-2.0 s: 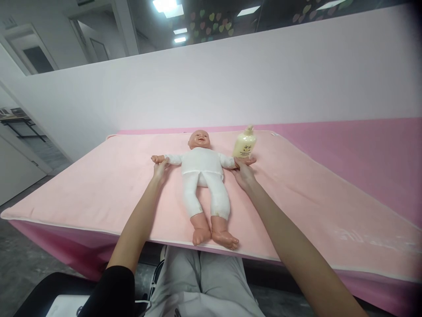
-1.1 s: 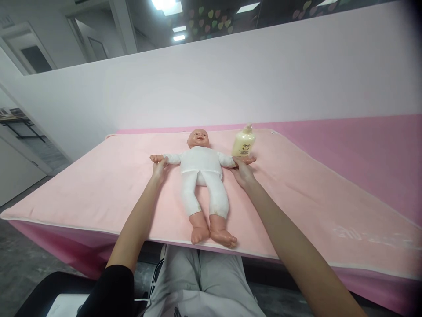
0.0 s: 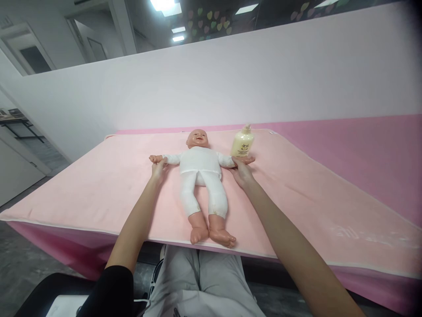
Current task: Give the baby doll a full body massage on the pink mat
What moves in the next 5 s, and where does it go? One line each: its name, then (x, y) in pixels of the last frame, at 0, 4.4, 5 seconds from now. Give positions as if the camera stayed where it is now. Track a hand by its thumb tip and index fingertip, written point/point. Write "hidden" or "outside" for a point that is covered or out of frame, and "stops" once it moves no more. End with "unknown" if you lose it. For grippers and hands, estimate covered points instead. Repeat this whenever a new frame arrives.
right hand: (232, 158)/(234, 155) (232, 161)/(246, 156) (221, 161)/(224, 148)

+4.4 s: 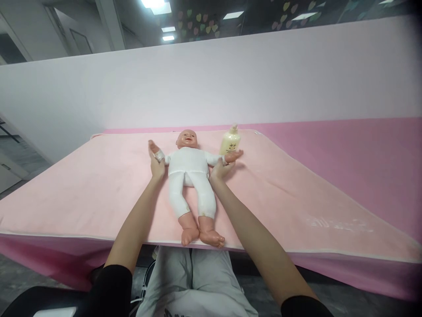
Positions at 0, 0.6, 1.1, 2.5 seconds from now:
right hand: (221, 160)/(234, 155) (211, 160)/(213, 148) (220, 157)/(229, 151) (209, 161)/(206, 150)

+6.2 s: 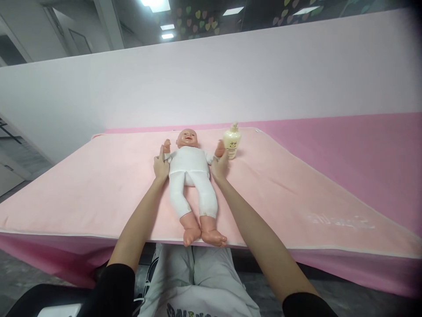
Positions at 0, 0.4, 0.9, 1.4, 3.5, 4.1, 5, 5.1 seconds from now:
left hand: (166, 158)/(161, 145) (168, 160)/(171, 148) unknown
right hand: (216, 158)/(220, 147) (210, 161)/(207, 150) (218, 155)/(225, 153) (216, 157)/(220, 147) (242, 158)/(248, 158) (209, 164)/(205, 164) (212, 162)/(211, 159) (213, 162)/(212, 160)

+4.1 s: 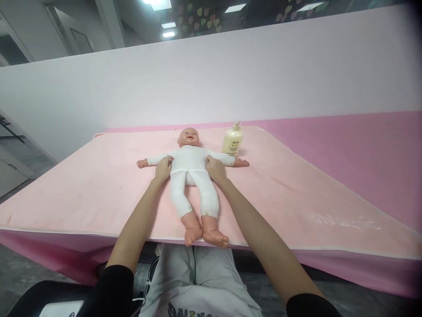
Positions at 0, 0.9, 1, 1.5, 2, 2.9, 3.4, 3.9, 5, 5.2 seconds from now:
left hand: (170, 164)/(175, 160) (168, 163)/(168, 165) (168, 162)/(166, 166) (169, 150)/(167, 149) (171, 149)/(170, 150) (170, 146)/(167, 148) (172, 158)/(166, 153) unknown
right hand: (210, 163)/(206, 164) (214, 161)/(212, 159) (214, 161)/(214, 159) (215, 149)/(217, 152) (211, 152)/(210, 153) (208, 152)/(210, 156) (212, 159)/(207, 155) (212, 159)/(209, 157) (205, 152)/(212, 145) (204, 152)/(209, 150)

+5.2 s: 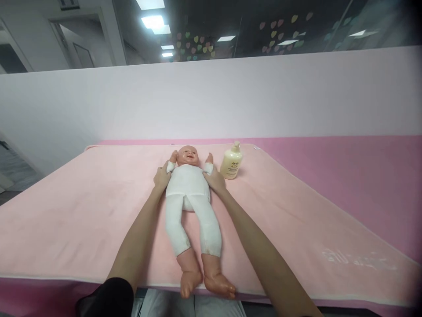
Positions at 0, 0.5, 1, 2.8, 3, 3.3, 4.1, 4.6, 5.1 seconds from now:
left hand: (171, 172)/(168, 164) (174, 171)/(168, 169) (169, 173)/(166, 166) (170, 169)/(167, 172) (171, 171)/(169, 166) (171, 182)/(170, 173) (168, 171)/(167, 175) (171, 175)/(170, 171) (168, 182)/(169, 178)
right hand: (203, 172)/(207, 168) (202, 170)/(208, 171) (208, 180)/(205, 173) (208, 172)/(208, 177) (207, 175)/(207, 174) (214, 183)/(210, 180) (207, 172)/(207, 176) (208, 177)/(209, 178) (213, 183)/(212, 179)

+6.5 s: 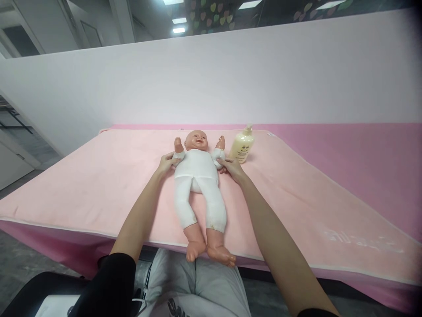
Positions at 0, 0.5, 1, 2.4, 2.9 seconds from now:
left hand: (180, 161)/(181, 155) (174, 165)/(175, 164) (179, 158)/(180, 156) (175, 163)/(175, 162) (179, 155)/(179, 157)
right hand: (216, 160)/(217, 162) (223, 166)/(219, 165) (220, 160)/(219, 159) (224, 166)/(220, 164) (217, 158)/(216, 160)

